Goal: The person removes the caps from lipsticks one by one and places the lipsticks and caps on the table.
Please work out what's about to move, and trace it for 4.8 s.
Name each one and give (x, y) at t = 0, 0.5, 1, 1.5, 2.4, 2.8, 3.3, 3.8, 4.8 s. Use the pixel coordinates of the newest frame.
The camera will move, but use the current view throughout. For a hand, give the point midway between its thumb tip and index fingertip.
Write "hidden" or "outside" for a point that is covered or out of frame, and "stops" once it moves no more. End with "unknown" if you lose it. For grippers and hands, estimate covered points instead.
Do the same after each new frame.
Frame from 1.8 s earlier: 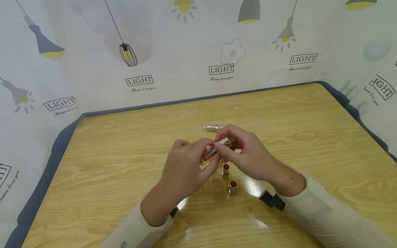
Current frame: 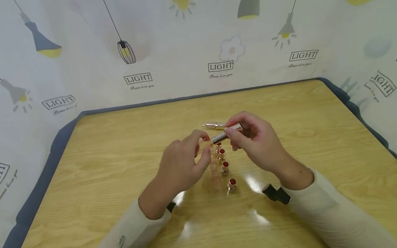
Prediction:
gold lipstick tube: (226, 134) (223, 138) (218, 142) (220, 140) (228, 128) (230, 119) (228, 118) stops
clear pink lipstick cap: (204, 145) (202, 144) (203, 145) (203, 145) (198, 137) (191, 133) (191, 133) (197, 135) (203, 140)
left hand: (208, 143) (206, 140) (209, 145) (208, 143) (199, 136) (196, 132) (197, 131) (202, 133) (204, 139)
right hand: (226, 132) (222, 134) (218, 138) (219, 136) (227, 126) (230, 120) (231, 122) (228, 120) (227, 119)

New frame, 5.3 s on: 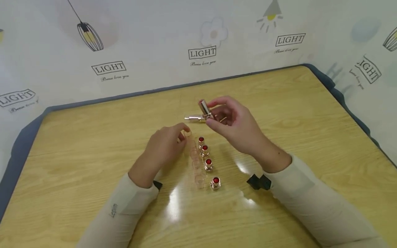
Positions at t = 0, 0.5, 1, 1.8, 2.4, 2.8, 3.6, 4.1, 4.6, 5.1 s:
gold lipstick tube: (207, 112) (203, 122) (200, 128) (197, 130) stops
gold lipstick tube: (198, 118) (198, 118) (198, 118) (198, 118) (198, 118) (199, 120) (197, 120) (207, 109) (204, 118) (192, 137)
clear pink lipstick cap: (191, 118) (191, 118) (191, 118) (191, 118) (191, 118) (193, 117) (189, 119) (201, 105) (196, 111) (182, 135)
left hand: (190, 136) (182, 131) (180, 128) (181, 129) (184, 130) (182, 131) (183, 131) (182, 129) (185, 116) (196, 129)
right hand: (208, 116) (204, 125) (204, 131) (203, 126) (208, 116) (207, 122) (200, 122) (210, 114) (208, 124) (197, 142)

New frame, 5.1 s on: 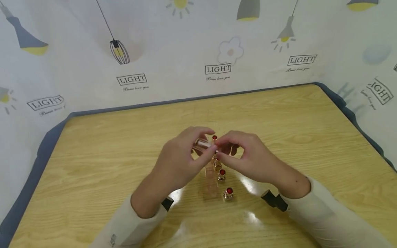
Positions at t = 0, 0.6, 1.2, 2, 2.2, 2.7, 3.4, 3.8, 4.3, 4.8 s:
gold lipstick tube: (210, 145) (219, 143) (219, 143) (217, 143) (217, 144) (217, 144) (223, 134) (226, 131) (222, 136) (222, 138)
clear pink lipstick cap: (202, 143) (209, 148) (209, 146) (204, 147) (204, 148) (205, 147) (199, 137) (202, 133) stops
left hand: (215, 139) (218, 147) (215, 145) (213, 146) (212, 147) (213, 145) (206, 134) (204, 129) (202, 132) (203, 132)
right hand: (214, 151) (221, 142) (222, 140) (220, 142) (219, 143) (222, 141) (229, 131) (232, 128) (228, 132) (226, 134)

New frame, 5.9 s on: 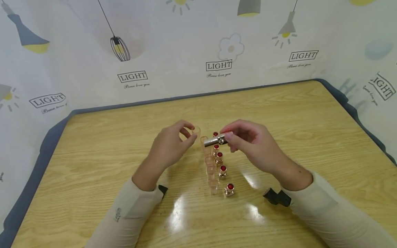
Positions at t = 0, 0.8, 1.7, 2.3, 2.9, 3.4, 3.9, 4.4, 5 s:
gold lipstick tube: (219, 140) (211, 151) (208, 158) (215, 145) (222, 134) (222, 134) (224, 133) (228, 128) (230, 122)
clear pink lipstick cap: (195, 132) (198, 138) (201, 146) (200, 144) (201, 143) (201, 143) (197, 142) (199, 134) (202, 133)
left hand: (197, 132) (200, 138) (204, 145) (202, 144) (202, 143) (203, 144) (198, 140) (200, 134) (201, 130)
right hand: (223, 135) (215, 145) (212, 152) (219, 141) (227, 130) (227, 131) (229, 128) (234, 124) (237, 120)

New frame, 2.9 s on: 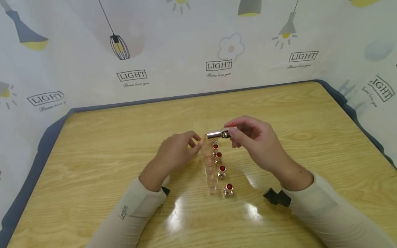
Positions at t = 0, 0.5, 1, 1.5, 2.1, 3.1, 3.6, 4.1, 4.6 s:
gold lipstick tube: (222, 134) (221, 134) (224, 133) (228, 128) (230, 122) (243, 106) (239, 113) (230, 113) (223, 120)
clear pink lipstick cap: (200, 143) (200, 143) (196, 142) (199, 134) stops
left hand: (202, 143) (202, 144) (197, 140) (199, 134) (201, 130) (198, 125) (200, 128) stops
right hand: (226, 130) (226, 131) (229, 128) (234, 124) (236, 120) (242, 110) (235, 118) (229, 117) (222, 124)

